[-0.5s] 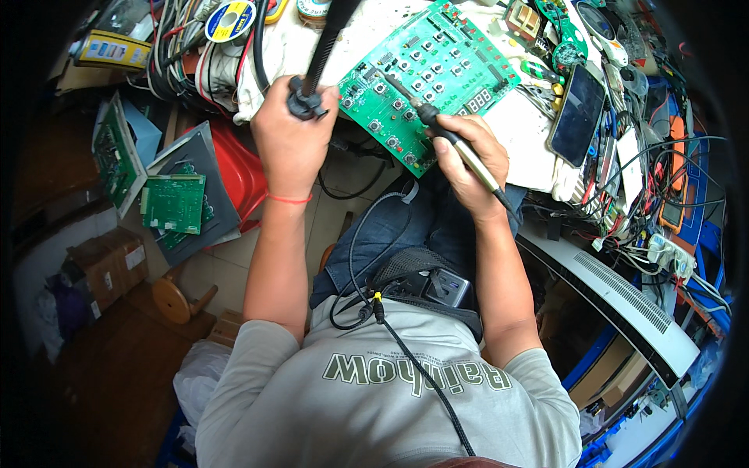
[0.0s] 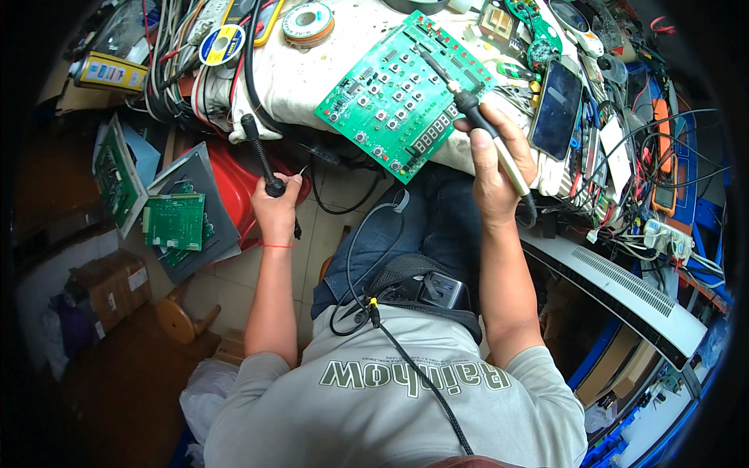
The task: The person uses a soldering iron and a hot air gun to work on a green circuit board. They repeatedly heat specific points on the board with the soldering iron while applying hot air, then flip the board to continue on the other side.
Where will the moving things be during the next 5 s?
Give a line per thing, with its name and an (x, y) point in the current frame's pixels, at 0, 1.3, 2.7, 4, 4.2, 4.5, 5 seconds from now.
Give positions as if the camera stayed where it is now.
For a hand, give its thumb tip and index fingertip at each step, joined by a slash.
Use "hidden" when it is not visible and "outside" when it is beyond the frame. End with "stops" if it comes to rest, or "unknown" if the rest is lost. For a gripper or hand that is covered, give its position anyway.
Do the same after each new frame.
soldering iron with black and beige handle: (477, 119) (426, 131) (419, 141) stops
black desoldering pump: (273, 184) (290, 183) (247, 170) (258, 171) stops
left hand: (297, 174)/(288, 182) (313, 173)/(304, 176) (285, 147)/(275, 150) (294, 151)/(283, 155) stops
right hand: (469, 133)/(477, 107) (422, 137)/(423, 114) (412, 148)/(415, 124) stops

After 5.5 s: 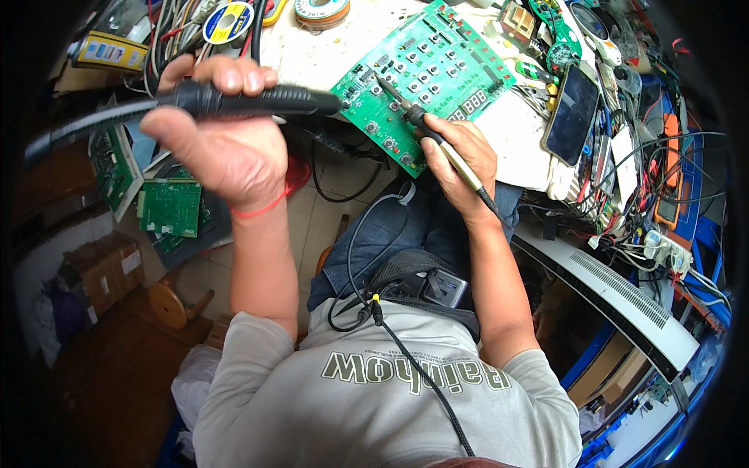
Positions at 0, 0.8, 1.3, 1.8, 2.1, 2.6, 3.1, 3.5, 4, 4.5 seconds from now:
soldering iron with black and beige handle: (432, 133) (429, 134) (429, 135) (428, 137) (437, 138) (558, 166) (560, 261) (512, 232) (681, 157) hidden
black desoldering pump: (197, 101) (255, 42) (290, 24) (319, 14) (324, 22) (372, 215) (444, 266) (433, 247) (302, 167) (266, 166)
left hand: (144, 135)/(197, 66) (201, 69)/(258, 12) (302, 39)/outside (303, 13)/outside outside (404, 222)/(374, 183) (446, 248)/(448, 245) (469, 261)/(471, 249) (340, 170)/(318, 154) (293, 155)/(282, 157)
right hand: (423, 142)/(427, 118) (422, 144)/(426, 119) (422, 143)/(426, 118) (420, 143)/(423, 119) (429, 144)/(435, 120) (584, 217)/(567, 153) (564, 326)/(564, 243) (503, 266)/(508, 212) (679, 164)/(686, 141) (646, 41)/(639, 44)

